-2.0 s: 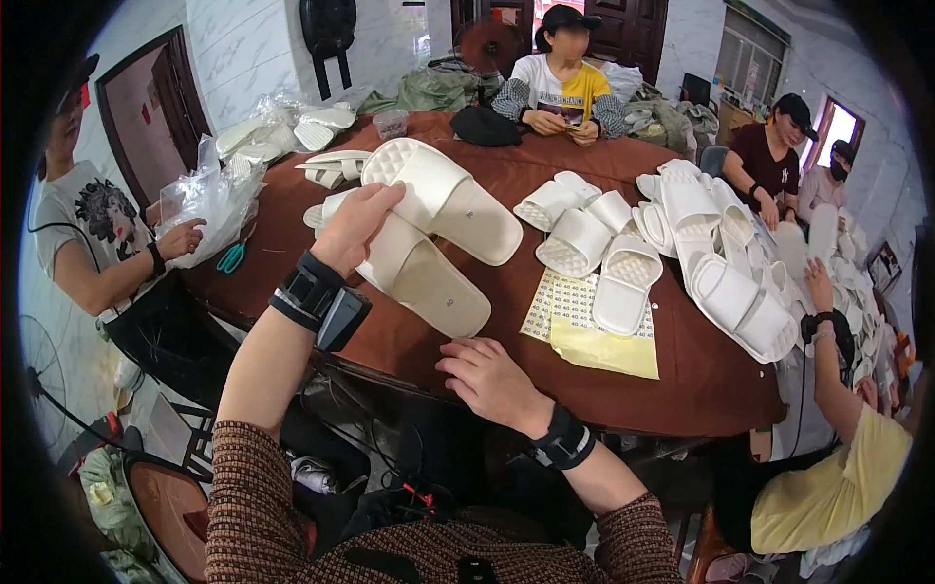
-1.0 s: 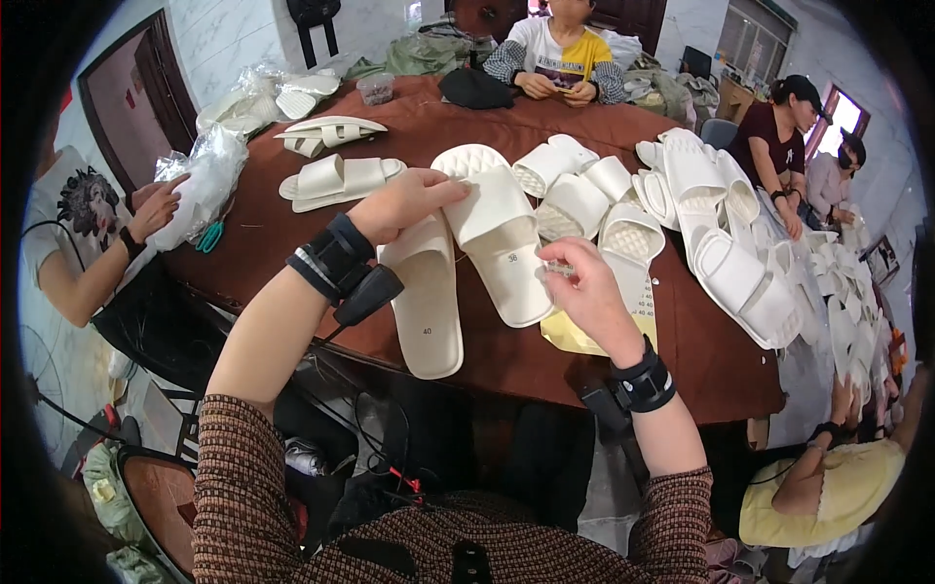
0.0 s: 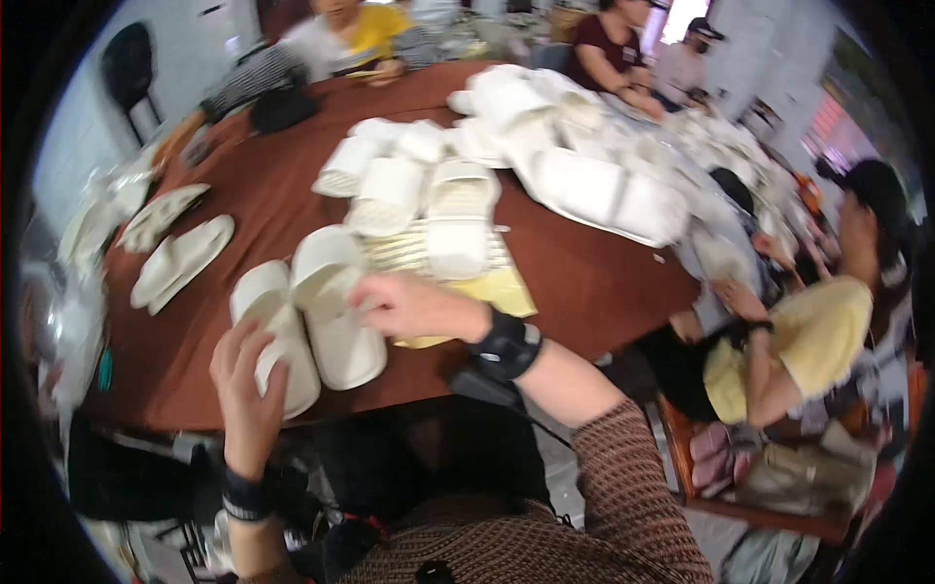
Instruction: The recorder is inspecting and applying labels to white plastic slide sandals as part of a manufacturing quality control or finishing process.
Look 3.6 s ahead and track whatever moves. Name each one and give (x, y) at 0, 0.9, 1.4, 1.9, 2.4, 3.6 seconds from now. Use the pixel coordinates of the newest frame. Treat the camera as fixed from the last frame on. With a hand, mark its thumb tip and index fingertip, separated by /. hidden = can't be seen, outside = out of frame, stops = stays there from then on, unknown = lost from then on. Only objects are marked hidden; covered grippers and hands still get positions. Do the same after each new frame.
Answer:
left hand: (278, 366)/(266, 337) (335, 378)/(324, 347) (358, 382)/(346, 358) stops
right hand: (368, 319)/(358, 304) (379, 312)/(371, 306) (376, 309)/(369, 303) (353, 303)/(346, 295) (356, 309)/(345, 297) (345, 301)/(334, 295)

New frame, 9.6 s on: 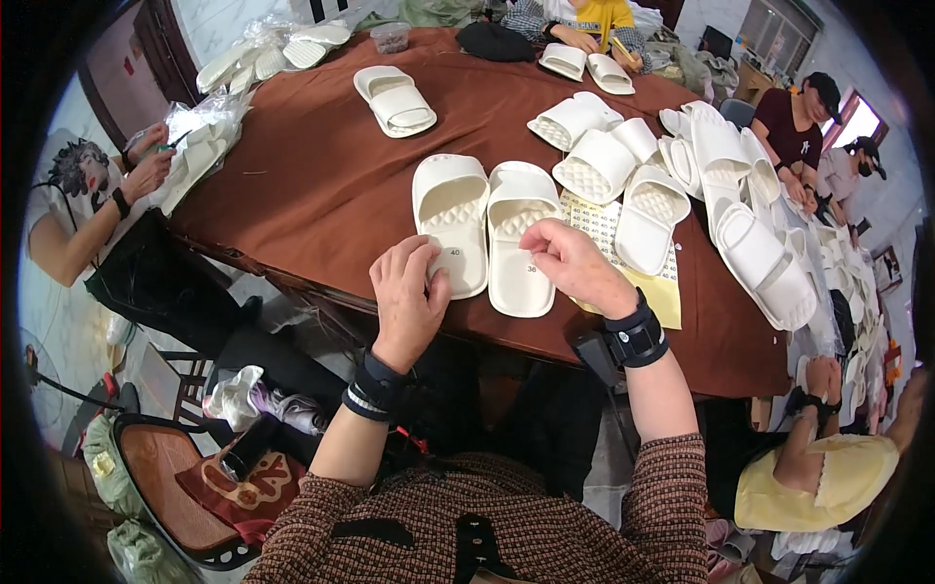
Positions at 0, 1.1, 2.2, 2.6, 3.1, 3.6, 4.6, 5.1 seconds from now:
left hand: (437, 274)/(434, 248) (432, 270)/(434, 255) (444, 275)/(436, 254) (441, 278)/(440, 251) (437, 278)/(438, 252) (437, 278)/(439, 253) (437, 277)/(438, 252) (430, 213)/(415, 176)
right hand: (535, 257)/(528, 244) (531, 264)/(524, 247) (536, 249)/(526, 239) (482, 248)/(461, 238) (559, 274)/(545, 260) (549, 291)/(535, 273) (563, 287)/(552, 276) (568, 279)/(561, 273)

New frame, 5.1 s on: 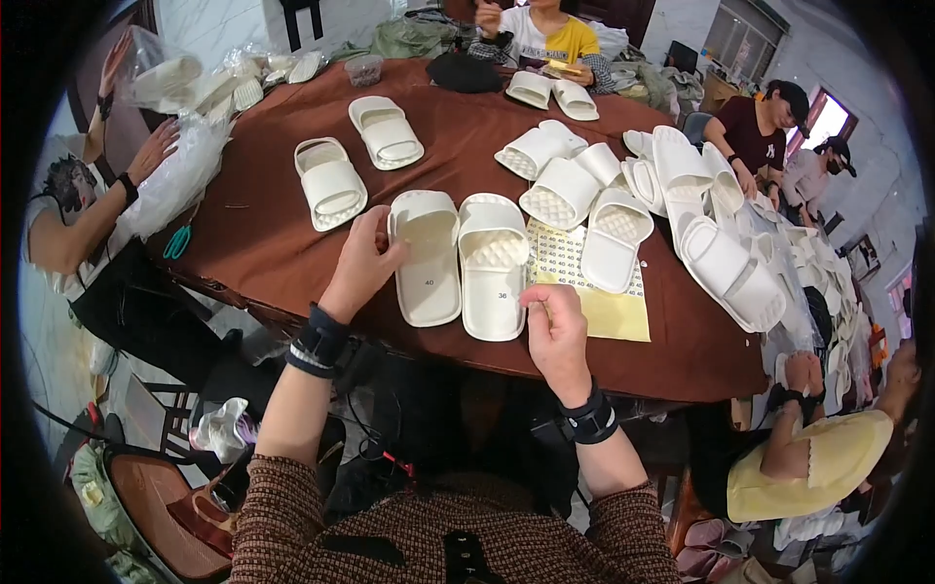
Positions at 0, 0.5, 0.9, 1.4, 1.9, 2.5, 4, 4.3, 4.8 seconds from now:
white slide sandal, size 38 label: (492, 264) (492, 264) (492, 264) (492, 264) (491, 263) (470, 199) (482, 261) (477, 250) (488, 289)
white slide sandal, size 40 label: (425, 257) (431, 258) (430, 258) (426, 260) (426, 257) (416, 229) (374, 303) (374, 291) (443, 228)
left hand: (404, 246)/(389, 211) (410, 246)/(403, 202) (411, 248)/(402, 201) (469, 256)/(449, 246) (467, 237)/(446, 240) (389, 201)/(422, 189) (364, 321)/(399, 299) (354, 303)/(393, 272) (450, 252)/(444, 243)

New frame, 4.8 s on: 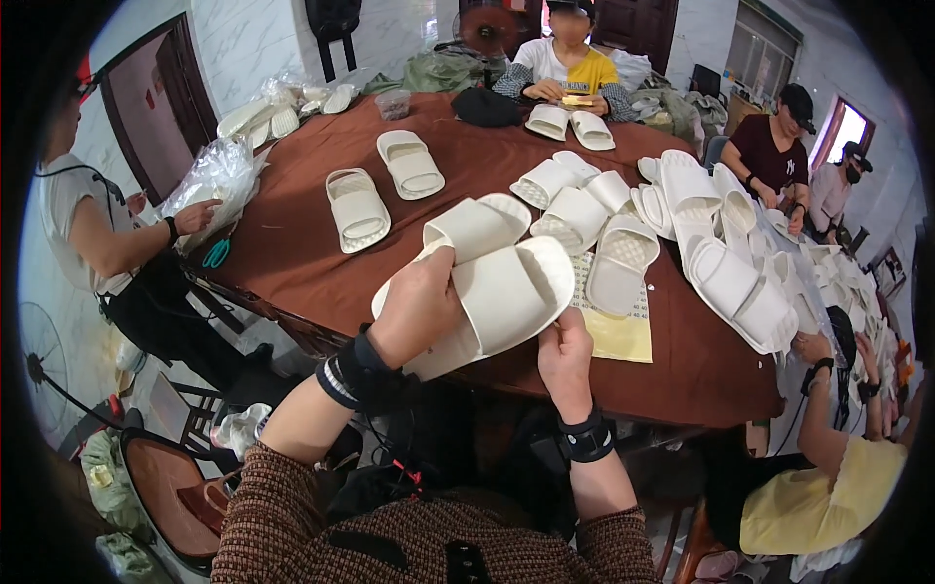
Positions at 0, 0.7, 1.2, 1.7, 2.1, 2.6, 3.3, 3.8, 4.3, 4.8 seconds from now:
white slide sandal, size 38 label: (489, 307) (483, 332) (486, 334) (494, 347) (497, 343) (496, 344) (510, 322) (519, 256) (496, 275) (521, 273)
white slide sandal, size 40 label: (450, 251) (444, 283) (446, 290) (437, 311) (419, 302) (413, 298) (426, 268) (431, 232) (458, 234) (461, 237)
left hand: (457, 273)/(452, 265) (444, 317)/(453, 299) (386, 311)/(376, 295) (402, 360)/(405, 361) (382, 361)/(389, 352) (376, 363)/(379, 355) (409, 358)/(411, 346) (440, 315)/(444, 305) (474, 307)/(471, 283) (470, 303)/(471, 284)
right hand: (547, 322)/(541, 312) (551, 311)/(559, 287) (563, 312)/(566, 289) (567, 314)/(563, 288) (578, 313)/(574, 285) (582, 313)/(580, 285) (591, 315)/(580, 292) (600, 246)/(586, 238) (566, 271)/(559, 253) (592, 259)/(581, 251)

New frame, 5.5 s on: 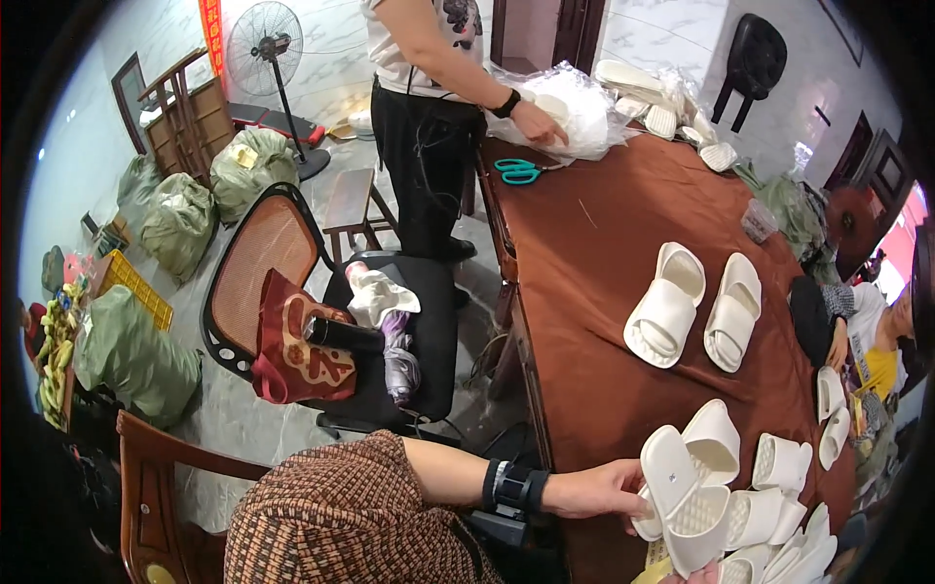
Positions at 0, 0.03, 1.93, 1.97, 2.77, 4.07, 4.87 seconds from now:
white slide sandal, size 38 label: (682, 499) (682, 499) (683, 489) (681, 488) (678, 487) (660, 499) (661, 495)
left hand: (650, 509)/(672, 488) (651, 508)/(672, 487) (651, 509)/(672, 488) (651, 509)/(672, 487) (650, 507)/(672, 486) (234, 404)/(278, 470) (202, 448)/(218, 494)
right hand: (699, 571)/(705, 553) (698, 571)/(704, 554) (677, 574)/(683, 554) (676, 575)/(681, 554) (667, 574)/(673, 548) (698, 564)/(691, 555) (702, 562)/(692, 559)

